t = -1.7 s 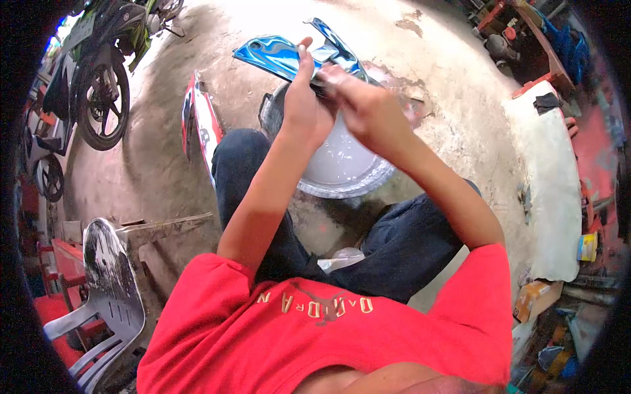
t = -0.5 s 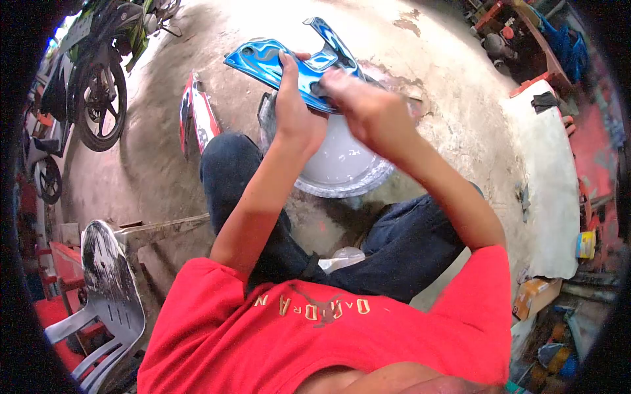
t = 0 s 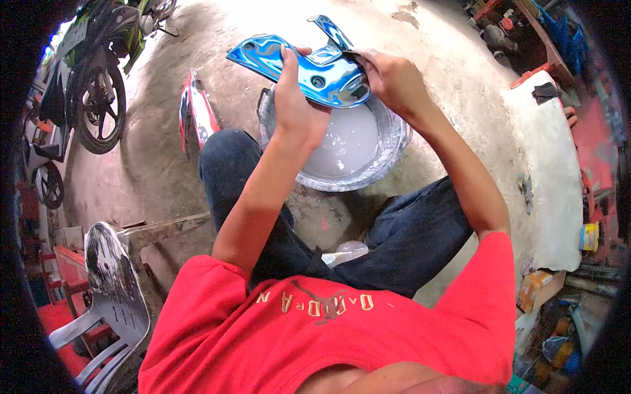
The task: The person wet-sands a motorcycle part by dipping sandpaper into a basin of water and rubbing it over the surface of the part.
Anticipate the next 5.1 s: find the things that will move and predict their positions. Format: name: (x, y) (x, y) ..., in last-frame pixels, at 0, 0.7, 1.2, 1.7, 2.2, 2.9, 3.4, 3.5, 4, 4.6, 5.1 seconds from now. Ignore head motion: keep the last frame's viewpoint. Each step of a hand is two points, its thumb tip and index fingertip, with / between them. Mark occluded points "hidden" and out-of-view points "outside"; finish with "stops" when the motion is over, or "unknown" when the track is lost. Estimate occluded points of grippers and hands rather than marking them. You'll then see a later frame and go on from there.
blue and white motorcycle cover: (327, 73) (314, 68) (331, 72) (329, 67) (334, 85) (304, 76) (317, 82) (304, 74) (323, 81) (326, 82) (310, 75)
small black sandpaper piece: (351, 55) (326, 79) (357, 53) (339, 81) (361, 69) (315, 89) (332, 76) (313, 87) (351, 59) (356, 64) (317, 89)
left hand: (283, 51)/(307, 50) (273, 50)/(299, 47) (284, 48)/(309, 48) (293, 46)/(319, 51) (290, 56)/(317, 56) (275, 63)/(299, 59) (275, 61)/(299, 58) (269, 60)/(293, 56) (276, 58)/(300, 57) stops
right hand: (364, 74)/(351, 57) (345, 92)/(328, 74) (369, 72)/(357, 54) (362, 98)/(343, 80) (372, 89)/(358, 71) (337, 110)/(314, 93) (350, 86)/(331, 71) (334, 100)/(314, 86) (364, 80)/(349, 64) (369, 76)/(351, 60) (343, 100)/(319, 83)

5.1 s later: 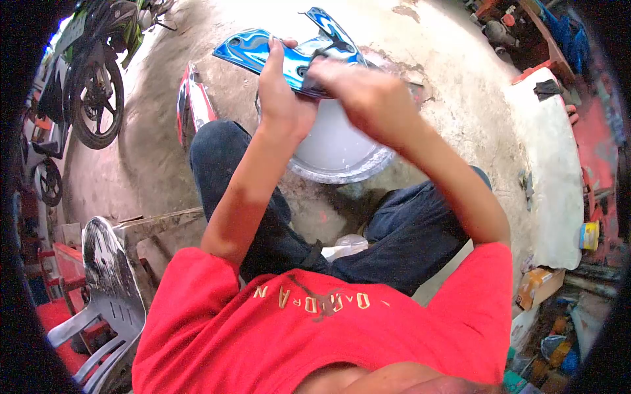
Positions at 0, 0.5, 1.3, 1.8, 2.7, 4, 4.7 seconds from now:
blue and white motorcycle cover: (308, 61) (307, 63) (325, 72) (297, 88) (294, 96) (304, 86) (309, 89)
small black sandpaper piece: (314, 75) (317, 76) (350, 40) (328, 82) (325, 91) (356, 68) (339, 79)
left hand: (272, 43)/(295, 42) (271, 43)/(296, 41) (287, 38)/(303, 40) (258, 57)/(267, 59) (254, 63)/(266, 60) (289, 68)/(290, 53) (291, 69)/(302, 65)
right hand: (342, 86)/(317, 69) (345, 87)/(318, 74) (366, 58)/(349, 39) (353, 105)/(330, 96) (354, 100)/(332, 84) (342, 75)/(346, 75) (364, 93)/(338, 75)

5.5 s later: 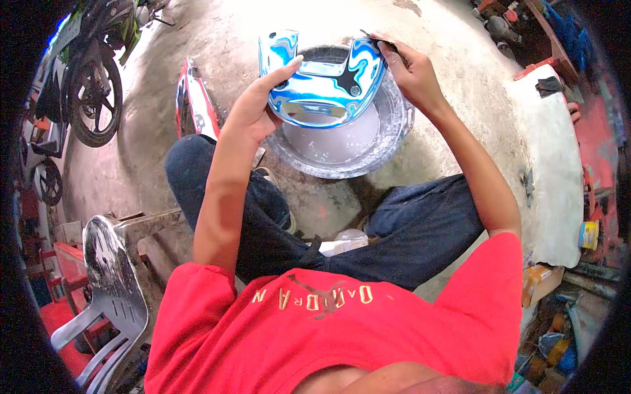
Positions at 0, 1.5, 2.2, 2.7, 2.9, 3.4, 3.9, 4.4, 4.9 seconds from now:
blue and white motorcycle cover: (315, 91) (315, 78) (330, 89) (337, 80) (326, 87) (334, 86) (332, 98) (323, 96) (326, 89)
small black sandpaper piece: (382, 43) (367, 31) (337, 54) (357, 50) (325, 75) (358, 44) (339, 57) (318, 76) (362, 41)
left hand: (294, 64)/(302, 65) (312, 73)/(317, 62) (333, 93)/(336, 83) (330, 105)/(330, 90) (329, 100)/(328, 82) (335, 96)/(338, 87) (317, 78)/(329, 73) (301, 66)/(324, 65) (299, 61)/(327, 65)
right hand: (384, 51)/(375, 36) (364, 38)/(356, 35) (352, 75)/(334, 49) (361, 67)/(343, 54) (345, 83)/(322, 72) (369, 64)/(351, 44) (354, 73)/(336, 51) (336, 94)/(316, 66) (363, 67)/(351, 42)

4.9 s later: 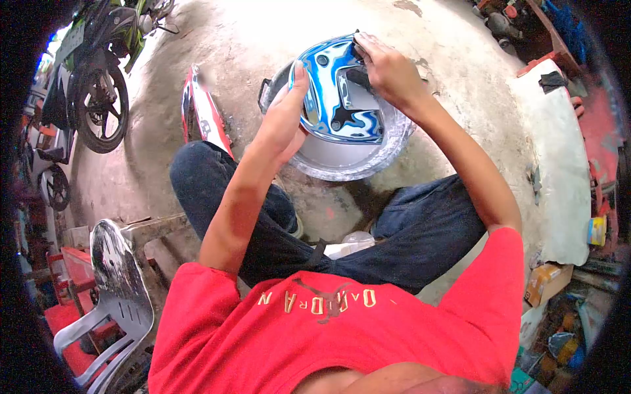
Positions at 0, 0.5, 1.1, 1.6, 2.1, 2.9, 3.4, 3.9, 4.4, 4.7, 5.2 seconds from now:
blue and white motorcycle cover: (325, 91) (328, 88) (332, 73) (330, 89) (335, 90) (324, 76) (315, 48) (316, 42) (315, 42) (313, 51) (311, 60)
small black sandpaper piece: (360, 41) (318, 75) (311, 82) (366, 40) (328, 62) (322, 59) (366, 31) (323, 66) (392, 27) (376, 40) (355, 54)
left hand: (298, 64)/(326, 67) (297, 65)/(325, 66) (293, 64)/(323, 64) (297, 64)/(325, 66) (300, 65)/(332, 65) (294, 54)/(324, 53) (286, 40)/(301, 27) (295, 39)/(311, 30) (278, 36)/(297, 20) (281, 47)/(297, 34) (281, 54)/(300, 38)
right hand: (362, 67)/(348, 43) (338, 89)/(317, 63) (340, 94)/(314, 68) (376, 57)/(364, 35) (351, 73)/(336, 49) (340, 80)/(321, 53) (376, 46)/(367, 28) (355, 75)/(334, 56) (401, 42)/(389, 17) (384, 59)/(372, 36) (368, 69)/(352, 46)

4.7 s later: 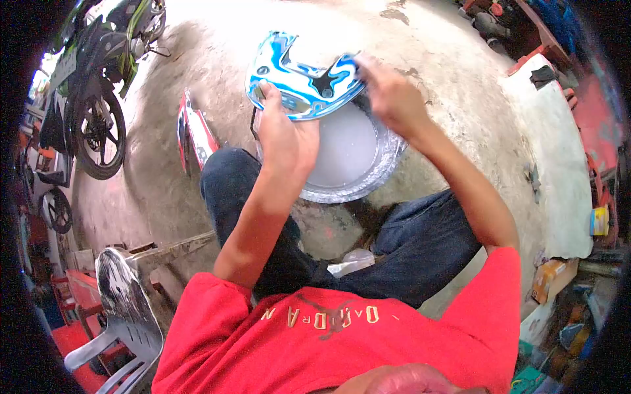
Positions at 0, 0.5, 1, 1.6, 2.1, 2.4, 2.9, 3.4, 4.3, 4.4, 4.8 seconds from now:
blue and white motorcycle cover: (296, 84) (294, 94) (292, 90) (288, 91) (289, 92) (292, 89) (313, 90) (301, 74) (293, 123) (296, 129) (288, 139)
small black sandpaper piece: (359, 65) (339, 82) (310, 115) (302, 115) (342, 81) (340, 79) (326, 69) (322, 79) (318, 123) (334, 105) (321, 124)
left hand: (264, 83)/(279, 66) (264, 90)/(283, 72) (268, 94)/(287, 78) (257, 89)/(277, 70) (256, 85)/(275, 68) (257, 86)/(278, 69) (290, 90)/(308, 71) (300, 83)/(311, 70) (266, 124)/(279, 99) (265, 134)/(273, 112) (262, 142)/(275, 123)
right hand: (369, 84)/(355, 61) (353, 97)/(335, 75) (328, 130)/(305, 110) (334, 126)/(310, 108) (358, 98)/(340, 74) (356, 94)/(337, 72) (333, 85)/(326, 63) (324, 82)/(319, 66) (344, 134)/(319, 115) (357, 117)/(336, 98) (341, 142)/(320, 121)

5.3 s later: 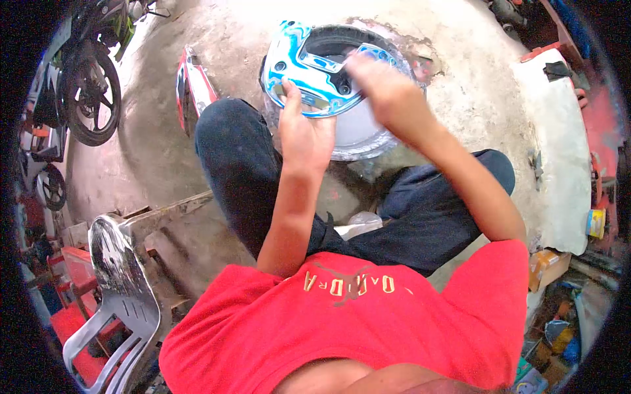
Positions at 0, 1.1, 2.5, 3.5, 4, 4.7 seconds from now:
blue and white motorcycle cover: (314, 81) (322, 75) (321, 84) (343, 82) (333, 76) (317, 79)
small black sandpaper piece: (350, 65) (374, 54) (351, 92) (371, 61) (358, 72) (364, 56)
left hand: (285, 81)/(299, 64) (308, 79)/(319, 61) (302, 84)/(318, 67) (339, 89)/(329, 70) (331, 90)/(342, 85) (305, 83)/(299, 64)
right hand: (369, 86)/(352, 62) (384, 78)/(371, 52) (372, 110)/(352, 88) (387, 75)/(372, 54) (372, 87)/(360, 65) (381, 81)/(367, 56)

